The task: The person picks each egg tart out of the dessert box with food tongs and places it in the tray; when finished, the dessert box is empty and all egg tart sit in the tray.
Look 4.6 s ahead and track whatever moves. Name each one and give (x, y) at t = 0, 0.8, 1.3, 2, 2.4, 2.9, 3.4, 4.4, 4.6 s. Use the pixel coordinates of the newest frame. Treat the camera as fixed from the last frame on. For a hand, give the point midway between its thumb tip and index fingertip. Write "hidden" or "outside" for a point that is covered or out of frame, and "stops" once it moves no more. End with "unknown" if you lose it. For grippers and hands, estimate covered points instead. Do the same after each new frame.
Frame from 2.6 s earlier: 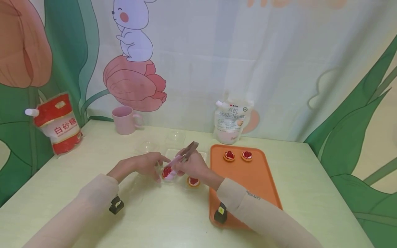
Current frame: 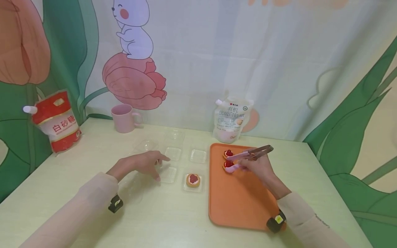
pink-tipped metal food tongs: (249, 156) (252, 151) (250, 151) (226, 158) (215, 163) (212, 164) (211, 165) (261, 151) (266, 154)
egg tart with red topping and white cream: (193, 180) (193, 180) (193, 180) (193, 180) (193, 180) (193, 180) (194, 181) (241, 161) (245, 163)
left hand: (168, 166) (168, 166) (172, 162) (193, 173) stops
right hand: (237, 154) (239, 148) (236, 149) (216, 159) (207, 164) (204, 165) (203, 166) (248, 150) (252, 151)

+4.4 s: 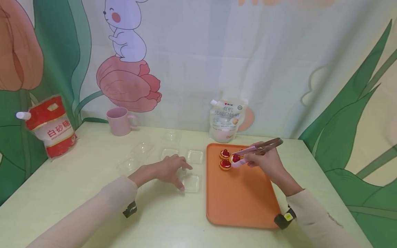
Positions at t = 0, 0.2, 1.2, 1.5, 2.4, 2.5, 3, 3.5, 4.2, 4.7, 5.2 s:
pink-tipped metal food tongs: (257, 150) (261, 153) (261, 154) (266, 152) (273, 142) (271, 140) (267, 129) (268, 140) (286, 169) (287, 179) (286, 178)
right hand: (244, 149) (248, 150) (248, 151) (251, 148) (263, 137) (263, 135) (272, 128) (263, 135) (276, 161) (277, 170) (278, 170)

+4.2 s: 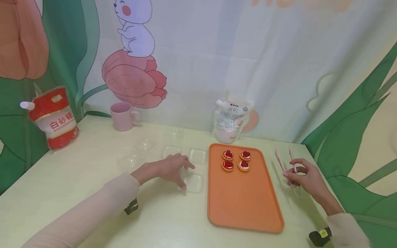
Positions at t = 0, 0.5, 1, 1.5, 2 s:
pink-tipped metal food tongs: (289, 173) (289, 183) stops
right hand: (279, 165) (279, 174) (280, 174) (283, 174) (285, 167)

